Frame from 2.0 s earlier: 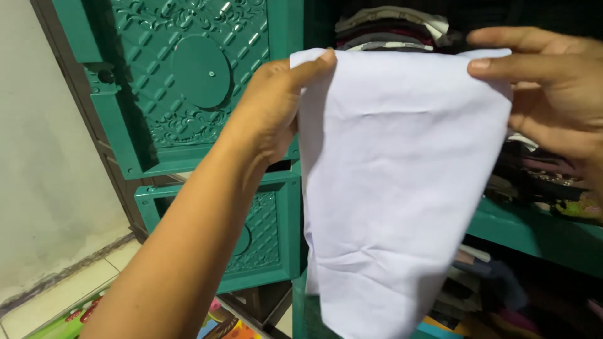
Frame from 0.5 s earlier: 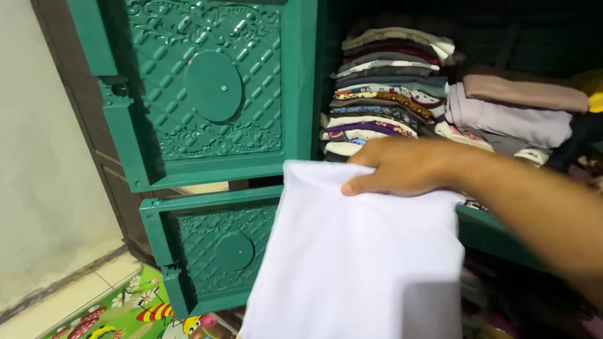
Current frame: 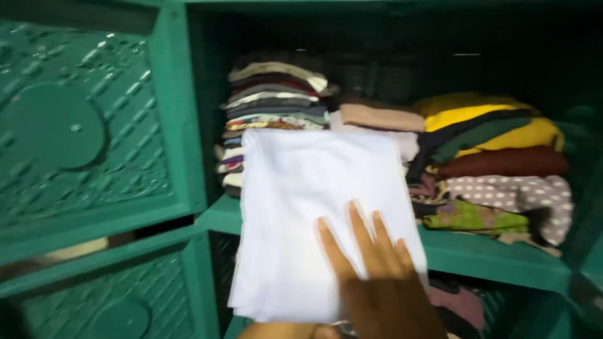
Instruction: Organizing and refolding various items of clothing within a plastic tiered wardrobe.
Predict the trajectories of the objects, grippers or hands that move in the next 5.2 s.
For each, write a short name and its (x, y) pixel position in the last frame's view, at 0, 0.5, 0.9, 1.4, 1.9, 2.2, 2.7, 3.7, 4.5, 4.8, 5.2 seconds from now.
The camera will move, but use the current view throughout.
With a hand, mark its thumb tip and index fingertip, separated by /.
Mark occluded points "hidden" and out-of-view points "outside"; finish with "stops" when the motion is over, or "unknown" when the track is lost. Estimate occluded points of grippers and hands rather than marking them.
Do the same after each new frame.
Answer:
pale lavender-white folded garment: (320, 221) (572, 182) (588, 77) (478, 103) (473, 103) (489, 103) (496, 99) (493, 91) (495, 91) (496, 90) (490, 93)
left hand: (346, 280)/(377, 273) (441, 126)/(446, 111) (406, 168)/(396, 133) (403, 167)/(393, 134) (402, 163)/(394, 132) (405, 160)/(399, 129) (464, 142)/(479, 113) (490, 122)/(478, 109) (476, 118)/(474, 110) (480, 119)/(477, 110) (482, 118)/(472, 113)

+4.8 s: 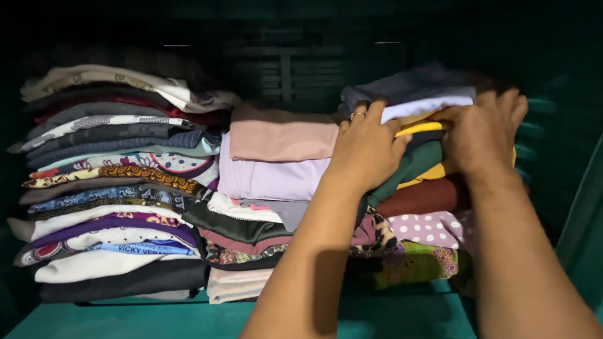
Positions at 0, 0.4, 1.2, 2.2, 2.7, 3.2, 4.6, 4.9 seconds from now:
pale lavender-white folded garment: (419, 94) (414, 98) (423, 103) (416, 106) (413, 104) (418, 106) (427, 107) (427, 107)
dusty pink folded garment: (283, 137) (283, 137) (283, 137) (292, 122) (294, 119) (293, 118) (292, 111) (299, 114)
lilac folded garment: (273, 179) (273, 179) (273, 179) (273, 179) (273, 179) (273, 179) (281, 174) (280, 145)
left hand: (403, 139)/(398, 125) (405, 137)/(392, 129) (372, 113)/(340, 122) (267, 139)/(278, 135) (278, 153)/(276, 136) (267, 134)/(266, 126) (262, 117)/(260, 114) (272, 146)/(271, 125)
right hand: (453, 125)/(442, 112) (427, 139)/(435, 118) (401, 121)/(417, 120) (397, 121)/(417, 125) (397, 122)/(416, 125) (402, 128)/(419, 127) (336, 142)/(343, 135) (306, 154)/(305, 134)

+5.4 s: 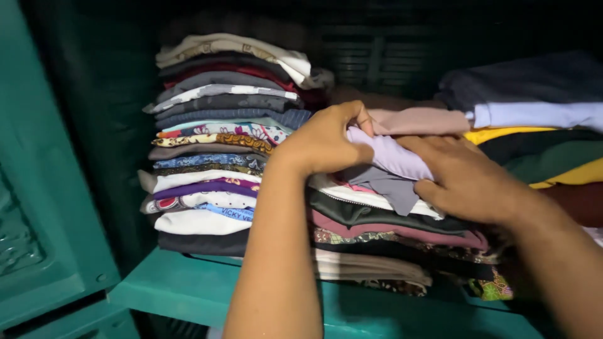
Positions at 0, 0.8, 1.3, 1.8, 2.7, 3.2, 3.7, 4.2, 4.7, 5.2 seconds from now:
lilac folded garment: (391, 155) (419, 158) (397, 146) stops
mauve polka-dot garment: (595, 235) (595, 235) (595, 235) (595, 235) (595, 235) (595, 235) (595, 235) outside outside outside
green floral batik cloth: (492, 285) (492, 285) (492, 285) (492, 285) (492, 285) (492, 285) (492, 285) (492, 285) (492, 285) (556, 259)
left hand: (363, 151)/(367, 130) (416, 135)/(405, 98) (478, 159)/(487, 110) (498, 178)/(490, 172) (498, 173)/(491, 167) (546, 231)/(565, 215) (539, 228)/(521, 201) (523, 154)/(517, 146) (525, 212)/(539, 186) (505, 244)/(515, 200)
right hand: (421, 184)/(401, 138) (582, 103)/(558, 97) outside/(597, 186) outside/(602, 180) outside outside outside outside/(583, 211) (587, 250)/(563, 227) (570, 228)/(568, 211)

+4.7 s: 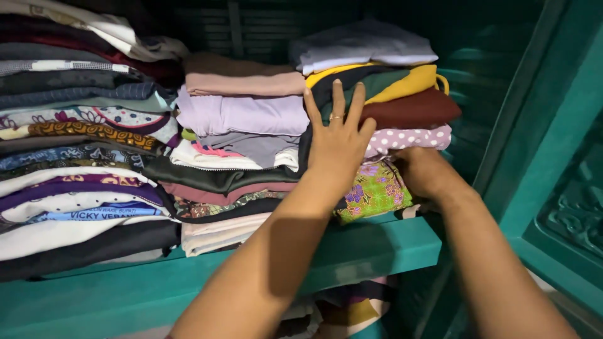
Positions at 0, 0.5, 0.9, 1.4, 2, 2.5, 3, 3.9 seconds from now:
green floral batik cloth: (375, 191) (369, 185) (370, 165) (371, 158) (393, 170) stops
beige garment: (411, 211) (411, 211) (411, 211) (411, 211) (363, 193) (429, 254) (503, 285) (434, 298)
left hand: (355, 152)/(360, 129) (347, 183)/(347, 144) (339, 161)/(354, 139) (344, 141)/(345, 132) (346, 140)/(351, 127) (347, 138)/(346, 126) (348, 139)/(348, 128) (367, 210)/(355, 170)
right hand: (401, 171)/(387, 158) (388, 158)/(386, 144) (386, 182)/(385, 142) (393, 171)/(400, 147) (383, 192)/(369, 176) (496, 244)/(479, 220) (419, 222)/(416, 210) (474, 214)/(463, 217)

